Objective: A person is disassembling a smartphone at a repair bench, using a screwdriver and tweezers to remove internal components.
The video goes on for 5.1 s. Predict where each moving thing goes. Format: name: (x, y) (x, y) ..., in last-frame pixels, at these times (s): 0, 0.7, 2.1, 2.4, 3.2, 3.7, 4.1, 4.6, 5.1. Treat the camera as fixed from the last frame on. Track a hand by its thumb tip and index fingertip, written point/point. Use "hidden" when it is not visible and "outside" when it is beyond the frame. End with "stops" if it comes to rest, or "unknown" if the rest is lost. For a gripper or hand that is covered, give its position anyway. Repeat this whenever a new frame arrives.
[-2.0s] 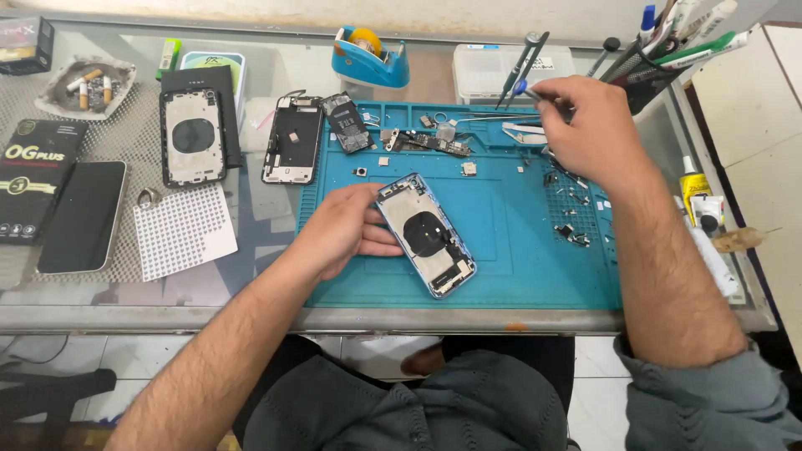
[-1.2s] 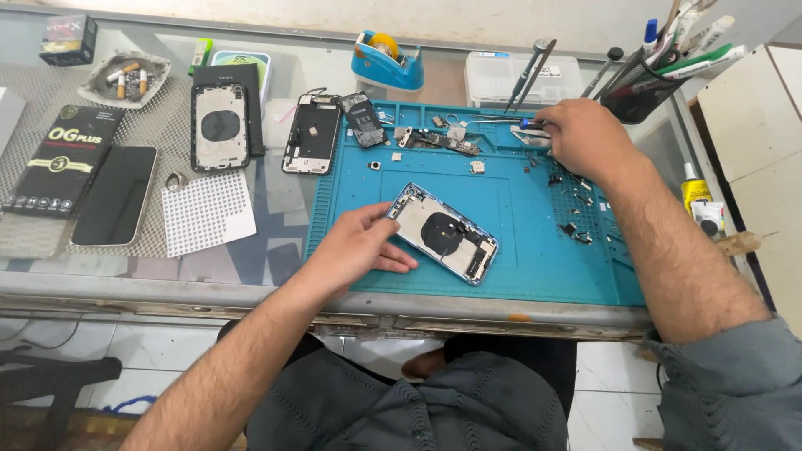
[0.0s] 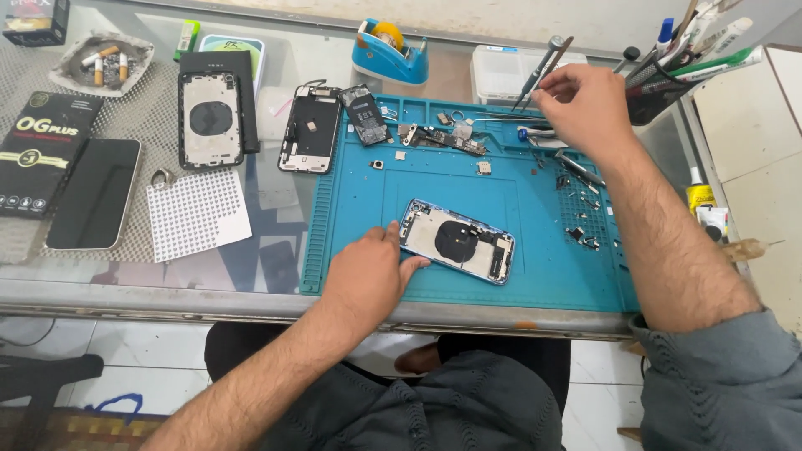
gray precision screwdriver: (538, 73) (537, 67) (367, 130) (366, 127) (472, 134) (487, 153) (484, 155) (496, 148) (491, 153)
left hand: (426, 260)/(393, 223) (345, 196)/(335, 191) (334, 191)/(335, 190) (335, 192)/(335, 188) (349, 173)/(346, 172) (357, 167)/(348, 171) (412, 170)/(404, 173) (414, 173)/(408, 175) (412, 175)/(408, 179)
right hand: (535, 93)/(539, 93) (521, 73)/(536, 67) (355, 147)/(352, 129) (354, 144)/(351, 127) (452, 151)/(456, 123) (478, 162)/(471, 151) (477, 163)/(472, 155) (484, 158)/(482, 148) (477, 165)/(476, 153)

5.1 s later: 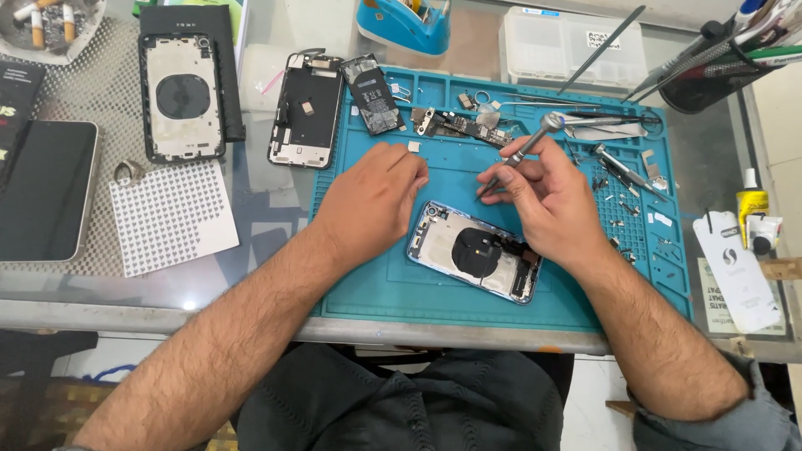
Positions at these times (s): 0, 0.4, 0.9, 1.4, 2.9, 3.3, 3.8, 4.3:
gray precision screwdriver: (519, 155) (528, 148) (520, 155) (544, 144) (645, 104) (629, 115) (627, 114) (635, 113)
left hand: (423, 179)/(417, 183) (421, 180)/(415, 183) (420, 180)/(415, 182) (420, 174)/(419, 178) (415, 167)/(415, 173) (413, 165)/(420, 169) (420, 167)/(422, 180) (420, 171)/(424, 186)
right hand: (503, 172)/(502, 156) (512, 160)/(510, 146) (509, 164)/(503, 152) (533, 152)/(526, 139) (645, 116)/(644, 112) (632, 123)/(624, 112) (641, 123)/(636, 114) (632, 118)/(636, 102)

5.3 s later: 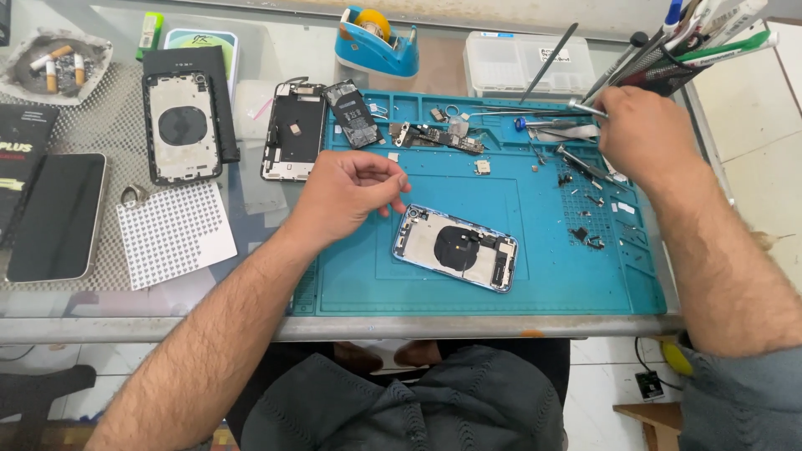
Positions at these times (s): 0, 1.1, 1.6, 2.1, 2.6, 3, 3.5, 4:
gray precision screwdriver: (595, 111) (535, 173) (544, 193) (510, 223) (502, 224) (495, 229) (493, 230) (511, 204)
black tweezers: hidden (523, 170) (495, 185) (483, 204) (482, 204) (479, 206) (479, 206) (481, 195)
left hand: (402, 178)/(406, 186) (414, 188)/(415, 184) (415, 188)/(413, 181) (410, 192)/(414, 176) (412, 191)/(416, 174) (411, 190)/(415, 174) (406, 186)/(414, 173) (409, 194)/(418, 176)
right hand: (613, 122)/(600, 112) (504, 178)/(505, 178) (474, 188)/(486, 181) (463, 203)/(460, 192) (460, 200)/(457, 191) (455, 202)/(454, 195) (457, 206)/(454, 198) (464, 197)/(464, 187)

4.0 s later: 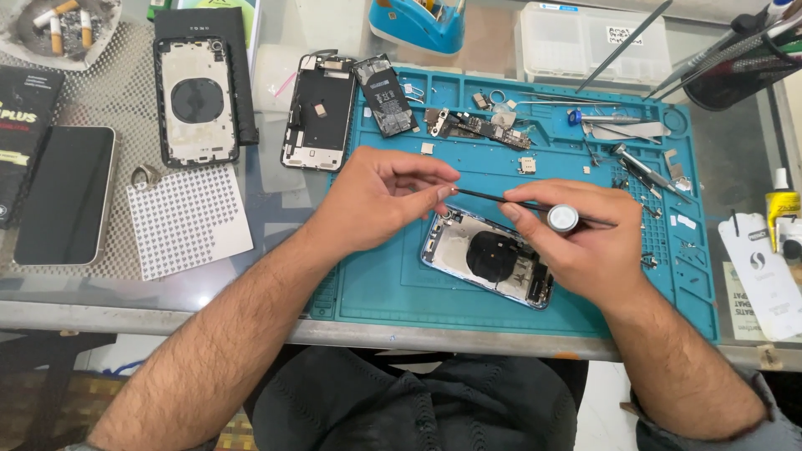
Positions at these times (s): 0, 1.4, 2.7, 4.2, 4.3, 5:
gray precision screwdriver: (564, 220) (580, 227) (565, 236) (528, 244) (528, 243) (542, 242)
black tweezers: (529, 205) (538, 208) (528, 212) (503, 232) stops
left hand: (444, 197)/(455, 176) (452, 187)/(456, 173) (443, 182)/(452, 168) (426, 268)/(417, 256) (425, 266)/(419, 252) (423, 270)/(441, 230)
right hand: (507, 205)/(509, 195) (513, 204)/(512, 193) (508, 208)/(506, 202) (491, 240)/(488, 229) (490, 238)/(488, 229) (499, 235)/(497, 226)

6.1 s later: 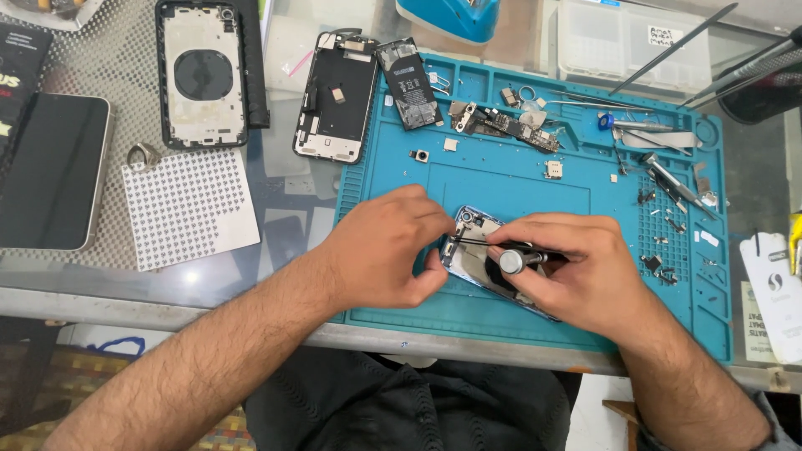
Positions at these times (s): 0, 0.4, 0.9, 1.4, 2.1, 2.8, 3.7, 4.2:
gray precision screwdriver: (526, 259) (530, 258) (558, 250) (667, 167) (619, 169) (601, 176) (603, 157) (600, 158)
black tweezers: (508, 247) (510, 246) (524, 239) (468, 174) (355, 226) (347, 220) (349, 209) (352, 208)
left hand: (434, 259)/(447, 237) (435, 258)/(446, 238) (471, 249)/(480, 201) (418, 205)/(424, 174) (327, 235)/(329, 225) (323, 231)/(321, 218) stops
right hand: (498, 255)/(490, 241) (498, 255)/(493, 243) (506, 247)/(502, 232) (671, 189)/(617, 158) (577, 199)/(647, 129) (565, 201)/(665, 123) (572, 182)/(673, 106) (572, 182)/(651, 110)

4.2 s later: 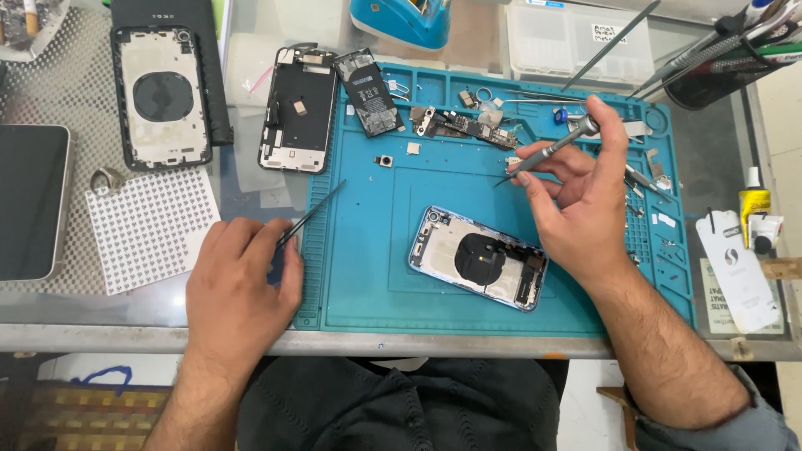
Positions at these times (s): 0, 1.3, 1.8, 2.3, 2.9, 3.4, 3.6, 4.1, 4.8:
gray precision screwdriver: (546, 153) (542, 161) (545, 156) (544, 156) (549, 161) (525, 182) (509, 193) (463, 214) (455, 218)
left hand: (291, 240)/(285, 225) (292, 241)/(285, 225) (294, 239)/(285, 222) (294, 240)/(286, 221) (294, 241)/(285, 222) (342, 259)/(317, 238) (432, 293)/(400, 252) (428, 286)/(408, 248) (428, 286)/(408, 250)
right hand: (525, 178)/(585, 106) (524, 187)/(571, 122) (525, 182)/(582, 113) (525, 182)/(579, 113) (528, 185)/(595, 113) (500, 214)/(566, 127) (483, 227)/(542, 146) (454, 235)/(489, 168) (449, 237)/(481, 172)

